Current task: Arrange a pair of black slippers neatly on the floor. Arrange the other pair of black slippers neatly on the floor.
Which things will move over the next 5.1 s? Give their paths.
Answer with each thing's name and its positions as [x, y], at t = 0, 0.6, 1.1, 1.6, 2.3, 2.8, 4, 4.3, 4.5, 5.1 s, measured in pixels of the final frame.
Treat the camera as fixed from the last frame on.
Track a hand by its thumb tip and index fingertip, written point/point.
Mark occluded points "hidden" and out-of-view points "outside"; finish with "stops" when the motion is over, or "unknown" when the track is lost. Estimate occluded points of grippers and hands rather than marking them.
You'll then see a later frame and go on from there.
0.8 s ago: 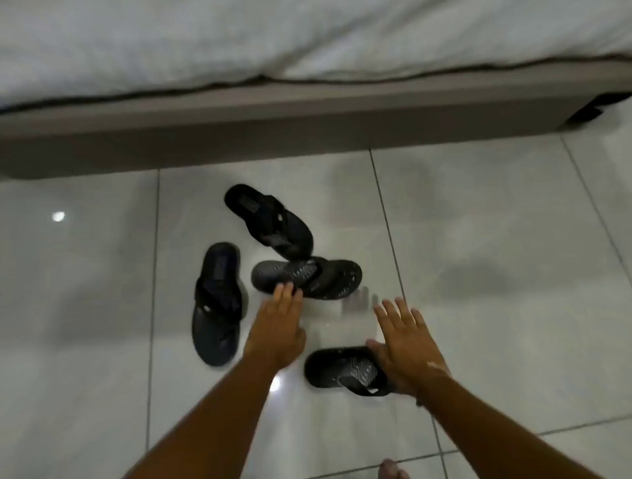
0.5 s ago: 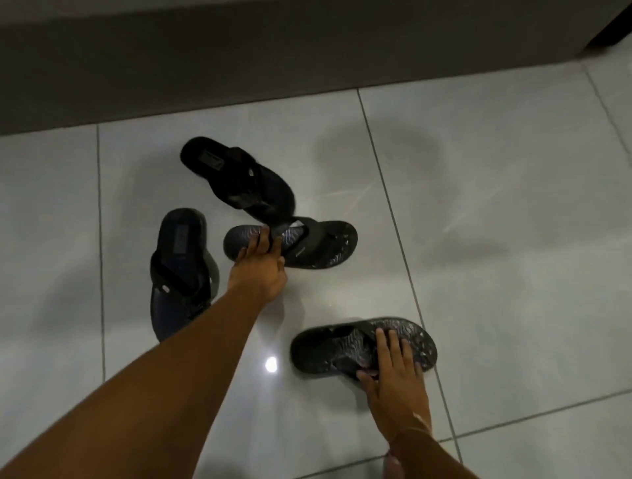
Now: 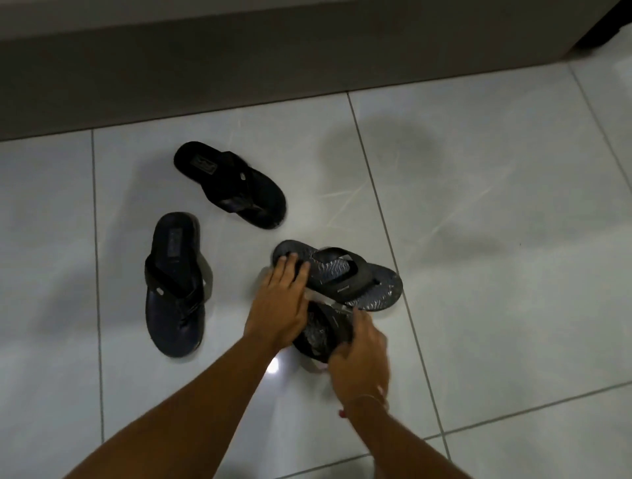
black patterned flip-flop: [338, 276] [313, 309] [322, 298] [325, 289] [317, 261] [441, 252] [384, 313] [384, 313] [384, 313] hidden
black patterned flip-flop: [326, 334] [361, 271] [369, 292] [376, 296] [370, 308] [349, 319] [372, 298] stops
plain black slipper with heel label: [175, 284] [175, 284] [175, 284] [175, 284] [175, 284] [175, 284] [161, 296] [147, 346] [136, 350] [65, 388]
plain black slipper with heel label: [231, 185] [231, 185] [231, 185] [231, 185] [231, 185] [231, 185] [224, 218] [192, 307] [181, 314] [120, 383]
left hand: [306, 292]/[304, 260] [323, 340]/[290, 282] [322, 331]/[307, 267] [345, 337]/[327, 280] [358, 378]/[362, 344] [308, 381]/[320, 351] [163, 346]/[156, 273] [144, 395]/[137, 323] [140, 398]/[122, 328] [45, 447]/[49, 376]
right hand: [343, 347]/[357, 307] [380, 297]/[377, 265] [383, 325]/[385, 289] [382, 306]/[391, 273] [330, 249]/[316, 217] [468, 263]/[459, 218] [249, 264]/[236, 228] [195, 366]/[191, 318] [195, 359]/[186, 314] [139, 433]/[117, 372]

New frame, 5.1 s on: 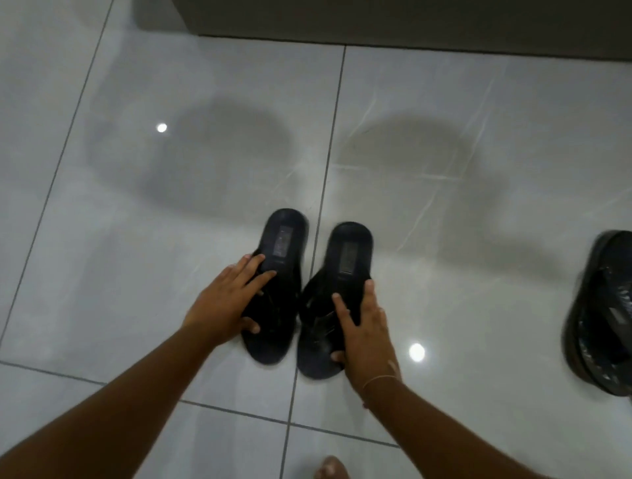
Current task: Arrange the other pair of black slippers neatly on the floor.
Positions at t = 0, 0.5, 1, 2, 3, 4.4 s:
black patterned flip-flop: [607, 312] [607, 312] [607, 312] [610, 321] outside hidden
plain black slipper with heel label: [275, 285] [230, 272] [228, 282] hidden hidden [223, 280]
plain black slipper with heel label: [335, 300] [281, 289] [280, 287] hidden hidden [277, 287]
left hand: [256, 330]/[270, 269] [209, 316]/[224, 254] [210, 330]/[222, 266] [625, 364]/outside outside [207, 320]/[218, 263]
right hand: [335, 353]/[338, 289] [281, 338]/[285, 279] [284, 338]/[283, 276] outside outside [285, 343]/[279, 281]

